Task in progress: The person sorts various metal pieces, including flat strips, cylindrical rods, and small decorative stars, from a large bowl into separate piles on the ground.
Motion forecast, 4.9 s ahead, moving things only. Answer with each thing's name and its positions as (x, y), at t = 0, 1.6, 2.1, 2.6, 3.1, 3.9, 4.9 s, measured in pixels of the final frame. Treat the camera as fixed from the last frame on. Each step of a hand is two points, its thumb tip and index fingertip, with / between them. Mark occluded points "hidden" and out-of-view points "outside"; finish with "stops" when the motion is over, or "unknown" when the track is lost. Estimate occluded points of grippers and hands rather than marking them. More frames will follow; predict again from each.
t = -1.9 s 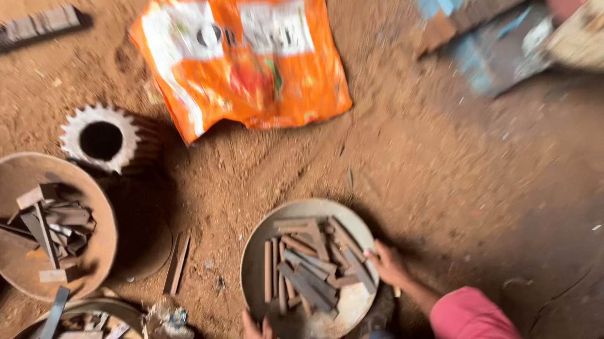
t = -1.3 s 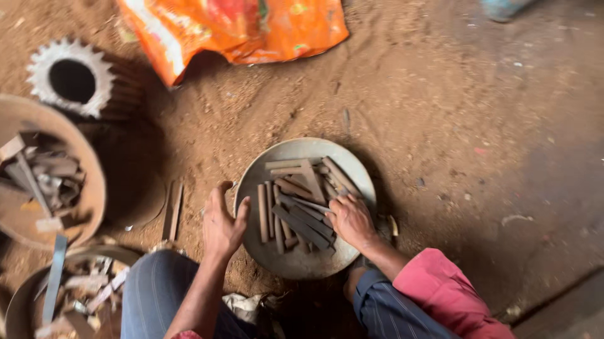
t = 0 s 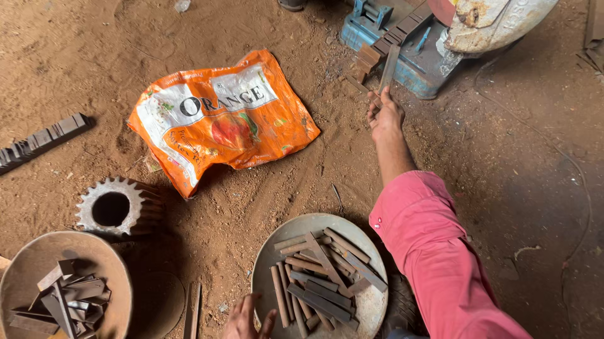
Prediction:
pair of pipes, one rusty and one greenish: (292, 245) (292, 245) (289, 226) (287, 230) (271, 269) (252, 264) (262, 279)
pair of rusty pipes of unequal length: (346, 246) (346, 246) (346, 246) (346, 246) (330, 228) (329, 257) (333, 234)
left hand: (272, 309)/(256, 292) (272, 294)/(256, 279) (296, 226)/(296, 211) (295, 224)/(297, 211) (282, 270)/(271, 265) (273, 246)/(270, 248) (274, 265)/(278, 257)
right hand: (386, 89)/(378, 91) (330, 84)/(324, 87) (339, 232)/(344, 217) (355, 234)/(359, 223) (340, 240)/(349, 225) (337, 259)/(343, 253) (331, 240)/(334, 216)

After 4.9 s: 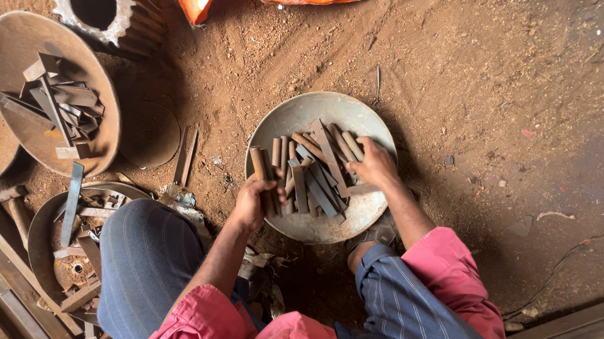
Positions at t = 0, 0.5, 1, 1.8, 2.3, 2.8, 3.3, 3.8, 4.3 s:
rusty L-shaped try square: (331, 161) (331, 161) (331, 161) (331, 161) (331, 161) (331, 161) (335, 176) (344, 183) (359, 185)
pair of pipes, one rusty and one greenish: (264, 179) (291, 176) (388, 159) (470, 223) (457, 219) (464, 213) (474, 204) stops
pair of rusty pipes of unequal length: (353, 147) (358, 148) (414, 165) (478, 224) (467, 218) (472, 215) (480, 210) stops
small bunch of rusty pipes: hidden hidden hidden hidden hidden (370, 158) (333, 140) (328, 140) (339, 138)
left hand: (273, 183)/(280, 175) (299, 174)/(308, 166) (392, 160)/(394, 150) (375, 166)/(373, 146) (349, 164)/(352, 145) (358, 171)/(366, 147) (338, 192)/(335, 159) (340, 202)/(340, 179) (316, 157)/(319, 146)
right hand: (348, 164)/(360, 136) (358, 166)/(369, 147) (394, 187)/(398, 165) (453, 233)/(473, 225) (445, 230)/(468, 224) (453, 193)/(461, 186) (345, 150)/(358, 128) (329, 154)/(346, 131) (348, 162)/(356, 154)

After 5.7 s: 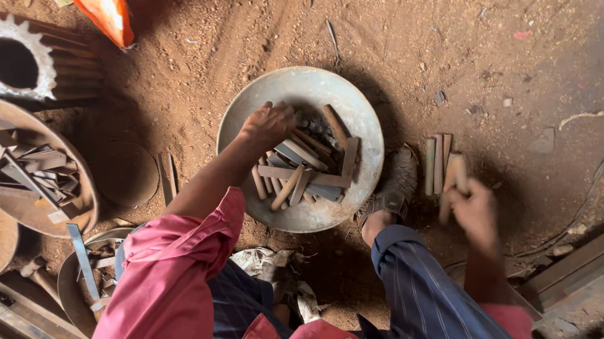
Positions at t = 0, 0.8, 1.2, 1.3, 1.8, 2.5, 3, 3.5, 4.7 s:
small bunch of rusty pipes: (454, 184) (449, 209) stops
short rusty pipe: (294, 132) (374, 145) (443, 201) (438, 201) (423, 200) hidden hidden hidden hidden
pair of tan rusty pipes: (293, 187) (293, 187) (293, 187) (293, 187) (293, 187) (285, 187) (296, 183) (333, 169) (444, 193)
left hand: (282, 129)/(288, 121) (346, 129)/(378, 135) (335, 127)/(344, 123) (334, 129)/(346, 123) (306, 130)/(314, 115) (275, 206)/(262, 201) (285, 205)/(279, 188) (322, 187)/(325, 184) (260, 179)/(251, 177)
right hand: (447, 186)/(452, 180) (367, 149)/(394, 117) (431, 205)/(444, 208) (430, 210)/(449, 208) (425, 180)/(436, 174) (373, 157)/(377, 147) (384, 162)/(388, 153) (394, 163)/(396, 153) (435, 199)/(452, 199)

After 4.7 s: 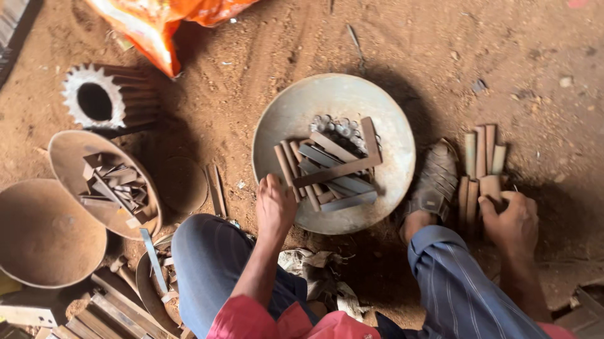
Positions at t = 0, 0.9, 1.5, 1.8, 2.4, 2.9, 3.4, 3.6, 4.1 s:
rusty L-shaped try square: (342, 170) (342, 170) (342, 170) (342, 170) (342, 170) (346, 164) (353, 163) (354, 151) (379, 66)
pair of tan rusty pipes: (491, 192) (501, 207) stops
pair of long rusty pipes: (289, 169) (284, 172) (256, 147) (419, 171) (453, 177) (460, 182) (451, 179) (459, 183) (465, 187)
bunch of grey and rusty flat strips: hidden hidden hidden hidden (325, 152) (318, 152) (330, 157) (337, 151) (347, 113)
left hand: (289, 183)/(279, 181) (287, 151)/(281, 157) (253, 137)/(250, 131) (395, 157)/(392, 149) (328, 169)/(346, 143) (322, 166)/(334, 155) (331, 162)/(339, 157) (332, 145)/(336, 142) (318, 146)/(285, 135)
right hand: (481, 198)/(504, 198) (471, 181)/(483, 177) (462, 173)/(474, 153) (407, 207)/(441, 149) (438, 198)/(462, 185) (445, 203)/(469, 186) (437, 199)/(460, 184) (443, 202)/(468, 187) (447, 204)/(473, 188)

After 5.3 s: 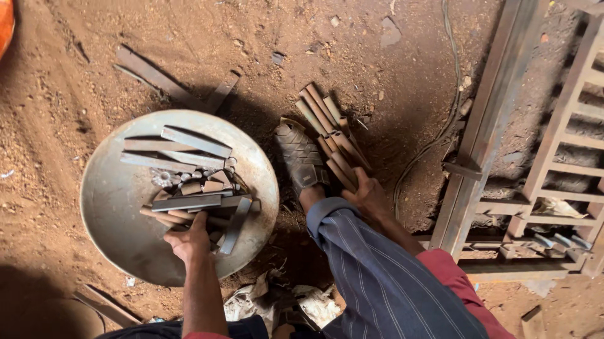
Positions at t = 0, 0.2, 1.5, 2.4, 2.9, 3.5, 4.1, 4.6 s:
pair of long rusty pipes: (344, 172) (348, 167) (325, 156) stops
bunch of three rusty pipes: (172, 216) (169, 216) (131, 273) (328, 123) (319, 156) (315, 155) (294, 168) (294, 168)
bunch of dark grey flat strips: (189, 202) (189, 202) (189, 202) (189, 202) (189, 202) (189, 202) (208, 202) (241, 185)
left hand: (203, 213)/(174, 230) (202, 213)/(174, 227) (170, 259)/(162, 233) (252, 170)/(238, 162) (181, 222)/(178, 216) (187, 223)/(168, 207) (177, 223)/(177, 216) (211, 217)/(207, 200)
right hand: (343, 190)/(354, 172) (348, 184)/(358, 165) (331, 163)/(342, 143) (314, 141)/(311, 138) (321, 155)/(330, 142) (320, 150)/(326, 139) (319, 156)/(326, 142) (333, 148)/(337, 137)

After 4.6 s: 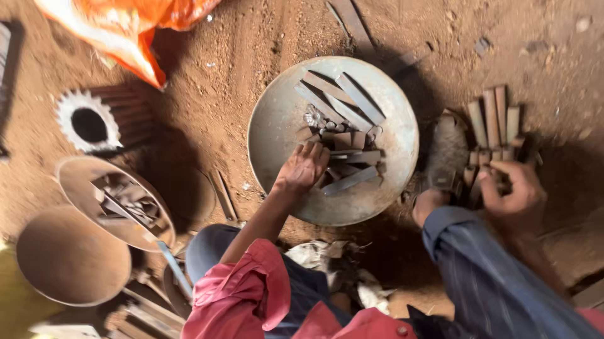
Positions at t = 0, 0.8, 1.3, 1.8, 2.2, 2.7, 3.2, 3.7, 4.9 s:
bunch of grey and rusty flat strips: (340, 100) (340, 100) (340, 100) (340, 100) (340, 100) (340, 100) (299, 95) (299, 98) (269, 158)
bunch of dark grey flat strips: (349, 155) (257, 148) (264, 136) (264, 136) (264, 136) (250, 133) (253, 137) (262, 129) (235, 165)
blue-grey flat metal strip: (349, 181) (349, 181) (349, 181) (321, 164) (266, 155) (240, 143) (242, 146) (252, 137) (238, 188)
left hand: (311, 166)/(316, 150) (243, 165)/(237, 162) (319, 181)/(307, 162) (317, 173)/(318, 158) (283, 162)/(281, 161) (264, 142)/(240, 147) (263, 145)/(246, 148) (265, 142)/(258, 147) (233, 174)/(221, 173)
right hand: (474, 171)/(485, 163) (433, 159)/(437, 149) (435, 159)/(438, 152) (443, 162)/(445, 156) (443, 160)/(444, 154) (346, 135)/(350, 122) (293, 123)/(296, 84) (291, 124)/(292, 94) (269, 166)/(263, 150)

